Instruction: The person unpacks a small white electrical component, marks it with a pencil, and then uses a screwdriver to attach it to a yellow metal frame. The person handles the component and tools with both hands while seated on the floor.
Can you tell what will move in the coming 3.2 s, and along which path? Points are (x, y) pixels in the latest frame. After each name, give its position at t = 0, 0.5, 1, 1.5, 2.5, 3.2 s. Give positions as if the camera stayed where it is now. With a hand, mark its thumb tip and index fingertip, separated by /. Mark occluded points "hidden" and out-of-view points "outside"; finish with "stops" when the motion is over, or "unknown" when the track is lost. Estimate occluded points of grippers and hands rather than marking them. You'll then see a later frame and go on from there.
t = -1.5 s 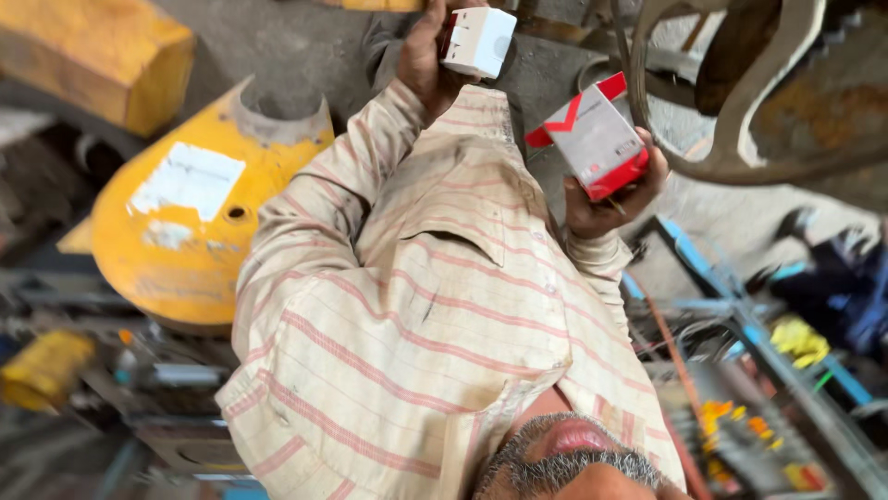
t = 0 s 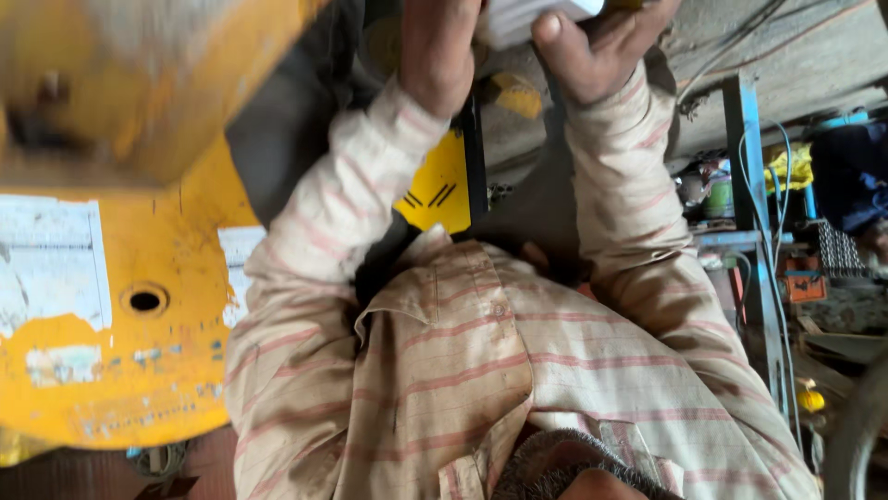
white electrical switch with red stripe: (534, 17) outside (550, 169) (538, 155) outside outside
yellow screwdriver: hidden outside (598, 188) hidden hidden (404, 41)
small white plastic cover piece: hidden outside hidden hidden outside (419, 24)
left hand: outside (559, 38)/outside (544, 161)/(530, 192) (531, 96)/(517, 174) (514, 24)/outside (402, 24)/(423, 26)
right hand: (549, 18)/outside (627, 1)/outside (556, 183)/(618, 152) (550, 147)/(594, 225) outside outside

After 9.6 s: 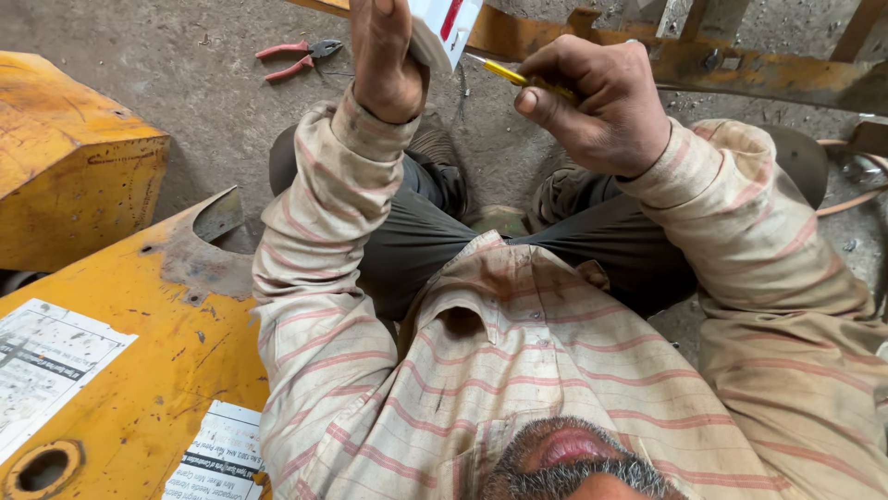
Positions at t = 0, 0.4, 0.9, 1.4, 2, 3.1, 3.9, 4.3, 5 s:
white electrical switch with red stripe: (443, 26) (437, 29) (445, 35) (457, 37) (452, 12) (461, 14) outside outside outside
yellow screwdriver: (524, 82) (517, 81) (522, 87) (515, 90) (533, 62) (541, 63) (537, 57) (534, 57) (552, 61)
left hand: (399, 17)/outside (400, 30)/outside (433, 75)/outside (442, 95)/outside (434, 40)/outside (455, 35)/outside (478, 28)/outside (477, 27)/outside (471, 37)/outside
right hand: (521, 100)/(529, 78) (517, 99)/(523, 79) (520, 102)/(526, 87) (527, 102)/(520, 101) (527, 75)/(547, 37) (545, 76)/(570, 59) (552, 59)/(566, 56) (549, 58)/(565, 59) (535, 67)/(563, 51)

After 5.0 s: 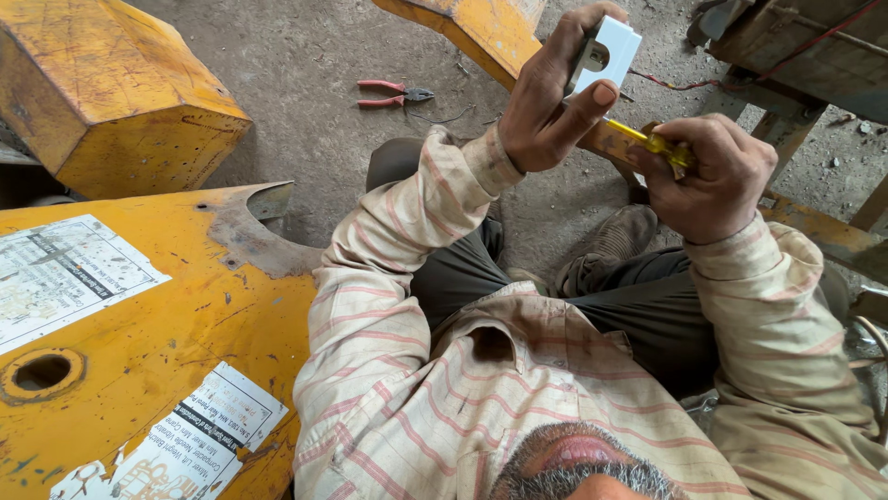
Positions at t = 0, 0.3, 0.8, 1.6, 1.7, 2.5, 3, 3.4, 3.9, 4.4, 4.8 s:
white electrical switch with red stripe: (605, 57) (615, 69) (614, 75) (608, 73) (603, 76) (554, 104) (559, 105) (578, 106) (583, 102) (570, 112) (595, 108)
yellow screwdriver: (649, 143) (634, 141) (652, 147) (642, 150) (646, 151) (651, 131) (648, 131) (631, 131) (623, 130) stops
left hand: (606, 98)/(609, 22) (617, 107)/(625, 21) (621, 111)/(627, 26) (611, 115)/(617, 32) (599, 117)/(608, 37) (513, 76)/(542, 68) (522, 94)/(553, 44) (551, 123)/(588, 64) (562, 108)/(597, 59) (554, 69)/(584, 78) (592, 124)/(608, 78)
right hand: (633, 143)/(661, 138) (650, 139)/(643, 148) (655, 151)/(661, 142) (639, 150)/(656, 148) (632, 152)/(660, 149) (649, 149)/(667, 139) (645, 146)/(662, 138) (647, 148)/(633, 165) (625, 149)/(654, 164) (629, 151)/(665, 145) (629, 154)/(623, 161)

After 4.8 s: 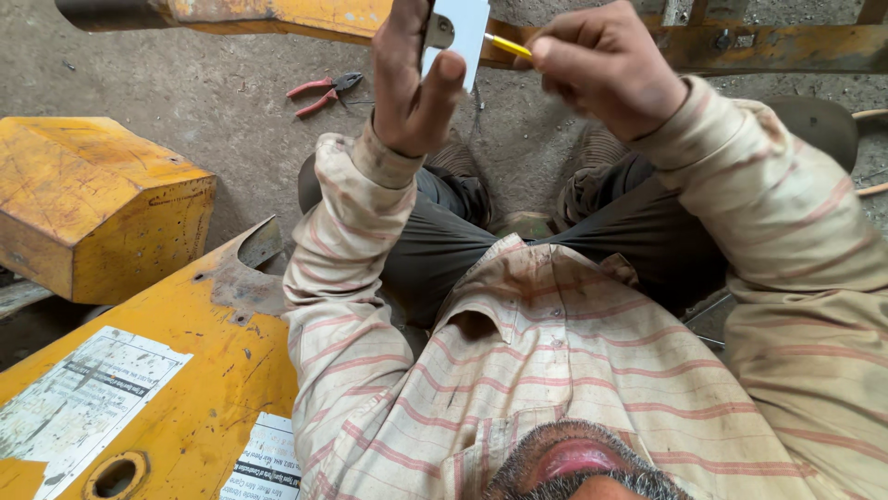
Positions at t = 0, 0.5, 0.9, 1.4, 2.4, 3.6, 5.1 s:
white electrical switch with red stripe: (457, 39) (458, 51) (449, 34) (432, 44) (428, 51) (432, 50) (458, 46)
yellow screwdriver: (512, 47) (508, 47) (519, 36) (505, 51) (490, 60) (507, 44) (512, 40)
left hand: (453, 62)/outside (434, 24)/outside (422, 26)/outside (366, 23)/outside (391, 85)/(427, 11) (384, 39)/outside (447, 63)/(463, 29)
right hand: (530, 67)/(533, 74) (524, 67)/(560, 53) (519, 59)/(537, 43) (518, 70)/(517, 57) (504, 72)/(511, 86) (550, 45)/(546, 35) (526, 76)/(536, 69)

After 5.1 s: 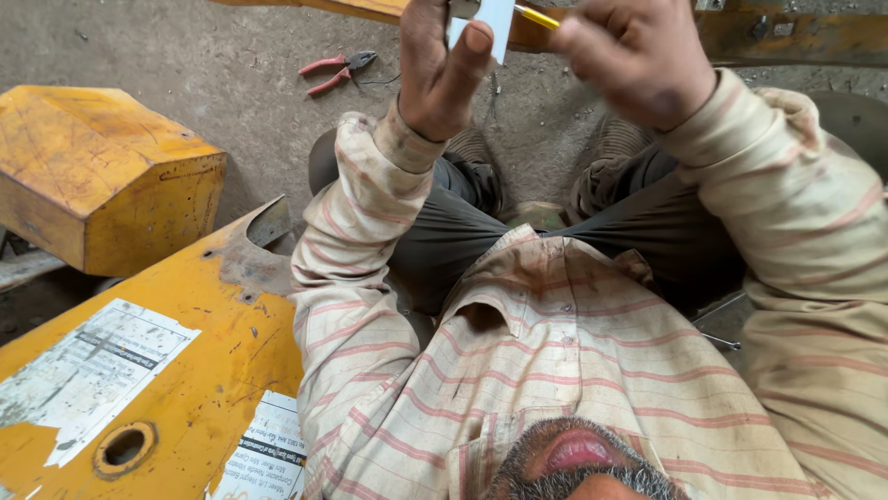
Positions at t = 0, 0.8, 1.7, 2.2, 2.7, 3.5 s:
white electrical switch with red stripe: (483, 24) (490, 26) (471, 24) (463, 23) (478, 22) (472, 16)
yellow screwdriver: (541, 18) (558, 26) (565, 11) (554, 14) (559, 37) (538, 17)
right hand: (555, 60)/(566, 53) (572, 21)/(569, 49) (591, 23)/(600, 24) (569, 28)/(578, 12) (573, 28)/(555, 58) (564, 26)/(575, 32)

